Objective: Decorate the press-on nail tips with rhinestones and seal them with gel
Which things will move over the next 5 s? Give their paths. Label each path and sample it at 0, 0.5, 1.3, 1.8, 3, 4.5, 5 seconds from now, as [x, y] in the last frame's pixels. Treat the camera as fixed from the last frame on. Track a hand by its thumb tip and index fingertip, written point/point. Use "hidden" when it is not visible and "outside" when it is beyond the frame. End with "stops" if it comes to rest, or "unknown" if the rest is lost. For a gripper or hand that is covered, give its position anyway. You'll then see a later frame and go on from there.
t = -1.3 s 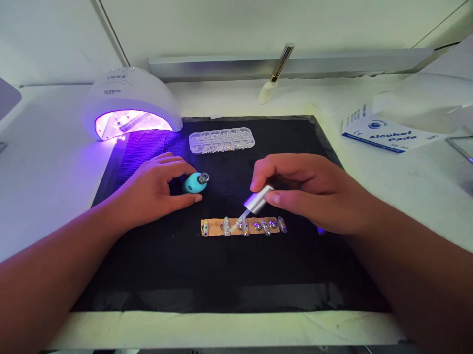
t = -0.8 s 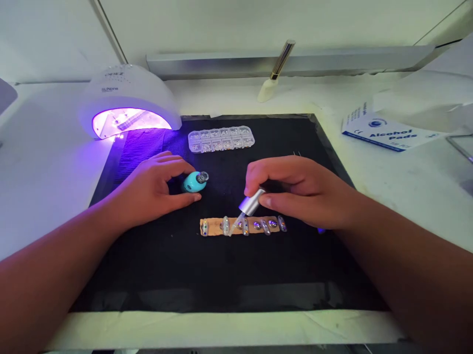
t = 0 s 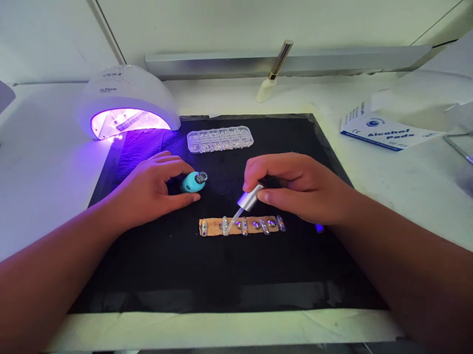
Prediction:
teal gel polish bottle: [194, 182] [193, 182] [193, 182] [193, 182] [193, 182] [204, 188] [204, 187]
silver brush cap: [248, 200] [254, 197] [249, 191] [250, 196] [248, 195] [257, 169] [222, 180]
left hand: [199, 193]/[194, 183] [200, 192]/[194, 182] [199, 193]/[193, 181] [200, 193]/[194, 181] [199, 193]/[192, 182] [209, 199]/[207, 189] [210, 199]/[209, 186]
right hand: [255, 192]/[250, 197] [260, 189]/[256, 192] [255, 184]/[250, 186] [255, 187]/[250, 190] [255, 187]/[248, 189] [268, 162]/[263, 163] [228, 181]/[222, 175]

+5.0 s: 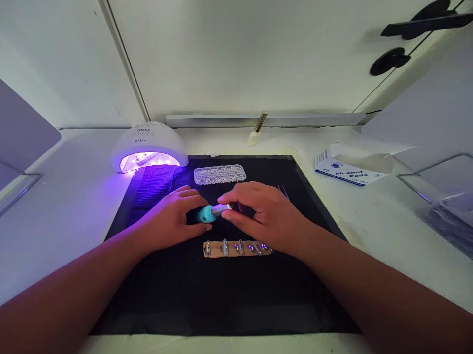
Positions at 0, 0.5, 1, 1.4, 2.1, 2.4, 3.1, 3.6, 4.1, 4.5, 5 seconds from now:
teal gel polish bottle: [205, 214] [210, 211] [210, 213] [209, 212] [209, 213] [209, 211] [209, 211] [198, 212] stops
silver brush cap: [220, 208] [219, 204] [226, 198] [234, 194] [237, 192] [237, 191] [247, 186] [256, 213] [251, 219] [251, 225] [250, 225]
left hand: [210, 224]/[209, 214] [214, 222]/[213, 212] [213, 224]/[213, 213] [212, 223]/[211, 214] [211, 225]/[211, 215] [212, 223]/[212, 214] [213, 224]/[212, 214] [204, 225]/[201, 215] stops
right hand: [225, 210]/[220, 204] [221, 206]/[213, 199] [225, 200]/[225, 197] [234, 191]/[236, 192] [235, 188]/[236, 189] [236, 187]/[236, 188] [245, 180]/[247, 181] [253, 207]/[257, 208] [247, 213]/[248, 213] [247, 219]/[246, 219] [248, 220]/[247, 220]

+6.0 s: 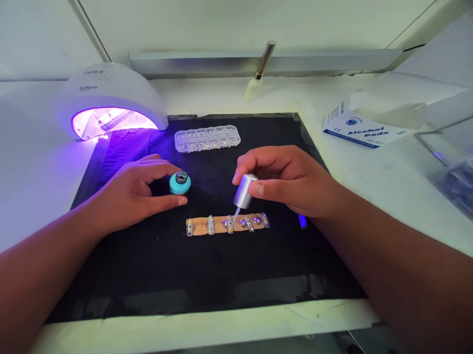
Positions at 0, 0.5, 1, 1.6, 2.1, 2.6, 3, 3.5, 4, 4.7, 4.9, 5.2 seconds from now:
silver brush cap: [244, 193] [245, 191] [245, 189] [243, 185] [243, 182] [242, 184] [239, 189] [240, 191] [239, 183] stops
right hand: [241, 190]/[240, 188] [242, 187]/[241, 186] [241, 184]/[242, 183] [237, 181]/[244, 183] [236, 174]/[242, 180] [234, 176]/[241, 181] [231, 180]/[236, 185] [232, 181]/[238, 187] [231, 174]/[238, 181] stops

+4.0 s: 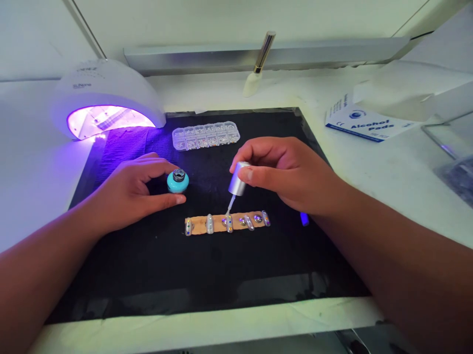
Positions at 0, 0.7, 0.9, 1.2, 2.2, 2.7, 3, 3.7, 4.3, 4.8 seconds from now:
silver brush cap: [238, 180] [239, 183] [239, 182] [241, 181] [239, 187] [240, 188] [236, 191] [235, 195] [238, 195] [241, 189]
right hand: [229, 172]/[237, 178] [230, 175]/[237, 180] [230, 174]/[237, 181] [231, 174]/[239, 181] [230, 179]/[236, 185] [231, 177]/[238, 185] [227, 182]/[233, 189] [225, 186]/[233, 192] [228, 182]/[234, 190] [231, 180]/[238, 185]

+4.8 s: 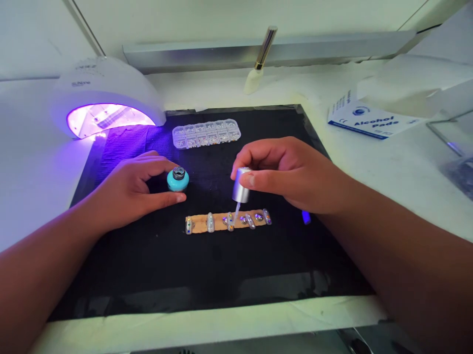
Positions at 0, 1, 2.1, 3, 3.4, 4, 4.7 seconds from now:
silver brush cap: [242, 187] [243, 184] [239, 182] [238, 191] [237, 186] [238, 179] [239, 176]
right hand: [231, 178]/[239, 183] [234, 176]/[239, 182] [231, 173]/[236, 181] [227, 181]/[235, 188] [226, 178]/[235, 184] [226, 170]/[236, 180] [224, 166]/[237, 176]

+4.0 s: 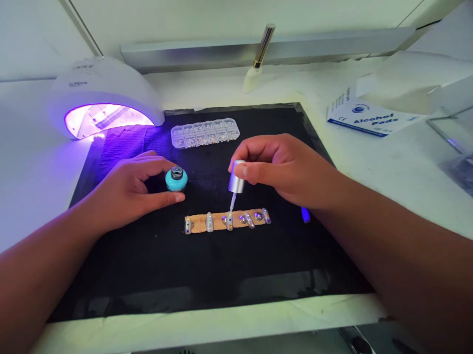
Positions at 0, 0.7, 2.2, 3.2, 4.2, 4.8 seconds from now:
teal gel polish bottle: [176, 178] [176, 179] [178, 174] [214, 149] [216, 162] [216, 164]
silver brush cap: [237, 178] [238, 174] [247, 155] [307, 62] [248, 121] [235, 129]
left hand: [185, 193]/[182, 181] [186, 194]/[183, 181] [187, 188]/[183, 179] [224, 159]/[218, 156] [223, 174]/[219, 164] [222, 176]/[217, 165]
right hand: [224, 169]/[235, 179] [222, 165]/[236, 175] [242, 142]/[244, 153] [322, 30]/[301, 49] [247, 111]/[244, 117] [230, 126]/[230, 130]

